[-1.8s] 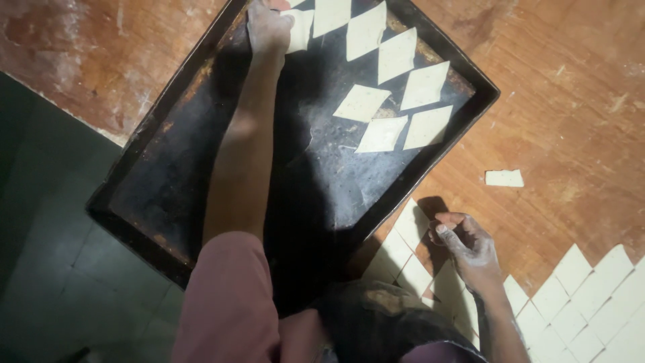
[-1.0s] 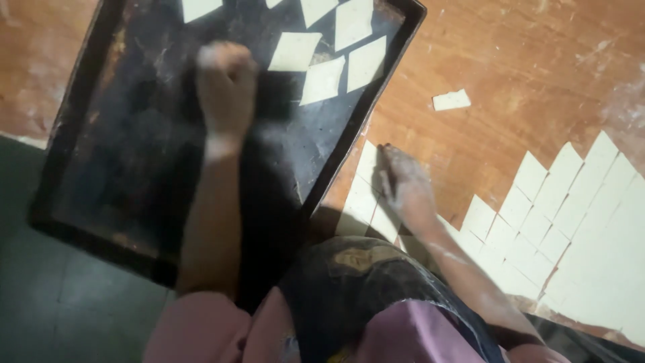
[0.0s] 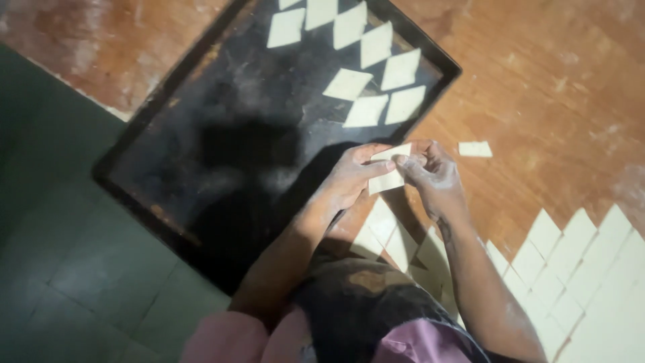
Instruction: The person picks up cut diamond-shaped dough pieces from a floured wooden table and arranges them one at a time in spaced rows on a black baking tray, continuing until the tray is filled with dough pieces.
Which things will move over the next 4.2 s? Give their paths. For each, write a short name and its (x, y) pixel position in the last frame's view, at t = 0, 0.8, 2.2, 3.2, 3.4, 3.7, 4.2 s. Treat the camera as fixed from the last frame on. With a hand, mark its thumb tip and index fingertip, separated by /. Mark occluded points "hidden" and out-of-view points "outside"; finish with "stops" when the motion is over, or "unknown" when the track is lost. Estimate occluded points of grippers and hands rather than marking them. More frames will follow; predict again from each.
diamond-shaped dough piece: (388, 168) (318, 52) hidden (303, 54) stops
diamond-shaped dough piece: (380, 220) (380, 220) (375, 225) (289, 103) (261, 29) (253, 31) (254, 25)
left hand: (389, 165)/(394, 148) (312, 48)/(315, 37) (312, 197)/(309, 187) (288, 94)/(287, 83) (261, 29)/(253, 13) (249, 29)/(245, 18) (243, 23)/(243, 15)
right hand: (402, 160)/(403, 153) (416, 182)/(417, 176) (384, 220)/(393, 219) (382, 187)/(384, 175) (389, 191)/(390, 182) (392, 189)/(391, 182) (389, 182)/(388, 176)

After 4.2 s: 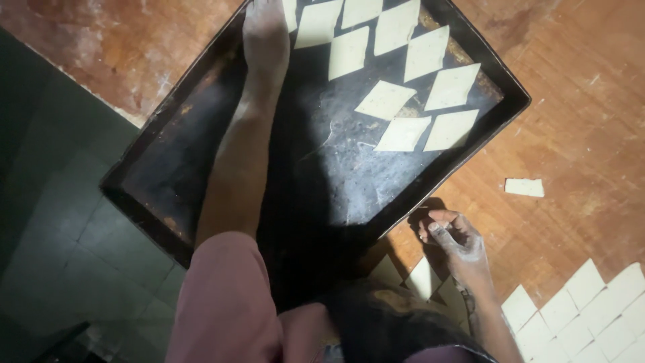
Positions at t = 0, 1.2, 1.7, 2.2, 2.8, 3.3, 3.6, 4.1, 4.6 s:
diamond-shaped dough piece: (423, 277) (423, 277) (425, 279) (431, 267) (347, 115) (330, 93) (339, 94) stops
left hand: (276, 13)/(277, 3) (397, 295)/(403, 282) (394, 294)/(400, 267) (427, 283)/(429, 246) (342, 117)/(342, 108) (314, 101)/(311, 95) (314, 103)/(308, 97) (382, 205)/(380, 199) (401, 290)/(410, 274)
right hand: (433, 226)/(432, 216) (435, 293)/(446, 275) (431, 281)/(442, 275) (444, 274)/(446, 266) (363, 103)/(365, 95) (345, 75)/(341, 72) (386, 72)/(383, 67) (545, 280)/(542, 274) (468, 310)/(480, 289)

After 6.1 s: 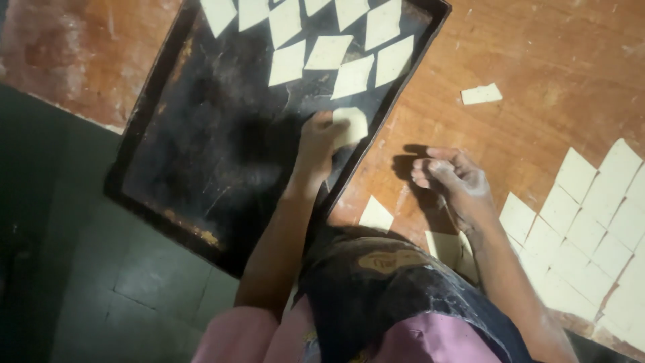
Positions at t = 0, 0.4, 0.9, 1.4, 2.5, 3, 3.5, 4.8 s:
diamond-shaped dough piece: (349, 126) (365, 118) (366, 107) (375, 110) stops
diamond-shaped dough piece: hidden hidden hidden (487, 225) (501, 204) (513, 185) (505, 176) (503, 159)
diamond-shaped dough piece: hidden hidden hidden (487, 259) (497, 234) (485, 207) (467, 189) (459, 173)
left hand: (347, 121)/(351, 117) (363, 116)/(361, 109) (367, 114)/(349, 102) (405, 171)/(399, 153) (449, 219)/(447, 198) (478, 206)/(476, 193) (467, 182)/(468, 177) (448, 170)/(455, 171)
right hand: (434, 164)/(430, 154) (458, 170)/(454, 163) (481, 174)/(477, 169) (499, 227)/(501, 211) (506, 198)/(513, 199) (532, 177)/(533, 178) (526, 169)/(517, 168) (533, 153)/(523, 150)

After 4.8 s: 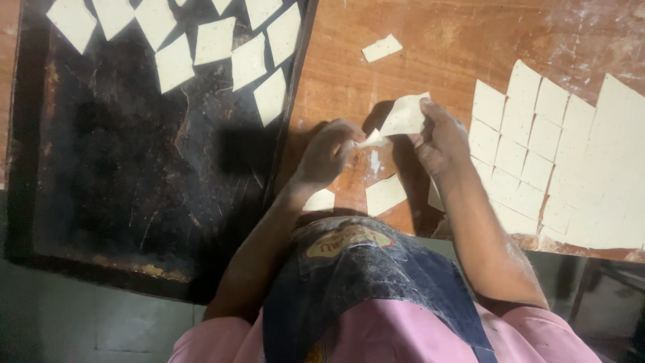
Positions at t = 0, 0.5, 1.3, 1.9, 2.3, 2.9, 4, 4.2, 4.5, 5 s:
diamond-shaped dough piece: (405, 115) (385, 119) (214, 90) (218, 91) (207, 96) stops
diamond-shaped dough piece: (371, 139) (334, 138) (341, 143) (341, 143) (341, 143) (352, 142) (176, 131) (116, 89) (90, 42) (110, 61)
small dough scrap: hidden hidden hidden (357, 139) (357, 135) hidden (370, 153) (368, 148) (368, 143) (358, 141)
left hand: (352, 140)/(358, 140) (349, 132)/(337, 105) (201, 91)/(212, 86) (204, 94)/(205, 94) (222, 109)/(213, 102) (353, 171)/(340, 128) (170, 133)/(165, 127) (116, 88)/(99, 80) (97, 46)/(86, 36) (118, 81)/(108, 61)
right hand: (427, 102)/(419, 101) (397, 104)/(397, 101) (338, 130)/(336, 121) (380, 138)/(375, 133) (370, 139)/(370, 126) (356, 147)/(361, 142) (378, 153)/(372, 145) (375, 149)/(370, 140) (377, 145)/(373, 137) (366, 142)/(363, 137)

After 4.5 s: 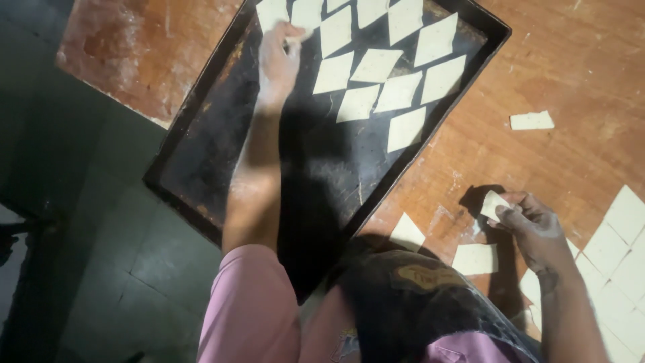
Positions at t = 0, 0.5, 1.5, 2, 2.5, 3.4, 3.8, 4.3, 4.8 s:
diamond-shaped dough piece: (294, 40) (306, 62) (307, 55) (298, 63) (288, 72) stops
small dough scrap: (494, 206) (486, 201) (489, 202) hidden hidden hidden hidden (538, 112) (538, 112)
diamond-shaped dough piece: (475, 259) (475, 259) (475, 259) hidden hidden (453, 269) (468, 285) (443, 265) (415, 262)
left hand: (295, 44)/(294, 35) (299, 77)/(302, 60) (299, 41)/(303, 38) (297, 82)/(295, 67) (353, 236)/(356, 226) (396, 250)/(400, 240) (448, 282)/(449, 243) (445, 276)/(447, 255) (412, 270)/(416, 251)

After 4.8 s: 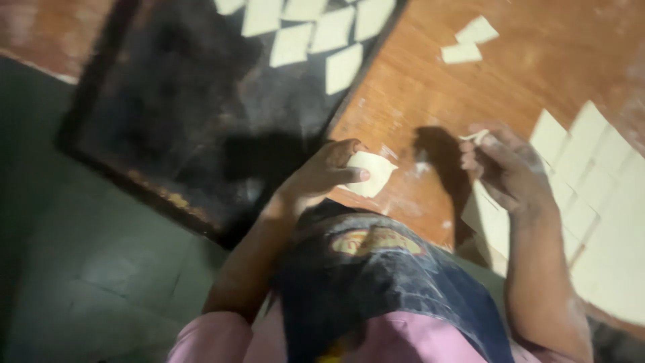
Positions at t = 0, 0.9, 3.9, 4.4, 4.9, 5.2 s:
diamond-shaped dough piece: (370, 173) (196, 14) (193, 30) stops
diamond-shaped dough piece: hidden hidden (363, 194) (363, 185) (352, 182) (313, 175)
left hand: (366, 178)/(370, 164) (192, 2)/(190, 5) (368, 208)/(365, 194) (365, 194)/(358, 179) (348, 184)/(346, 168) (304, 175)/(305, 160)
right hand: (480, 142)/(470, 132) (435, 133)/(438, 123) unknown

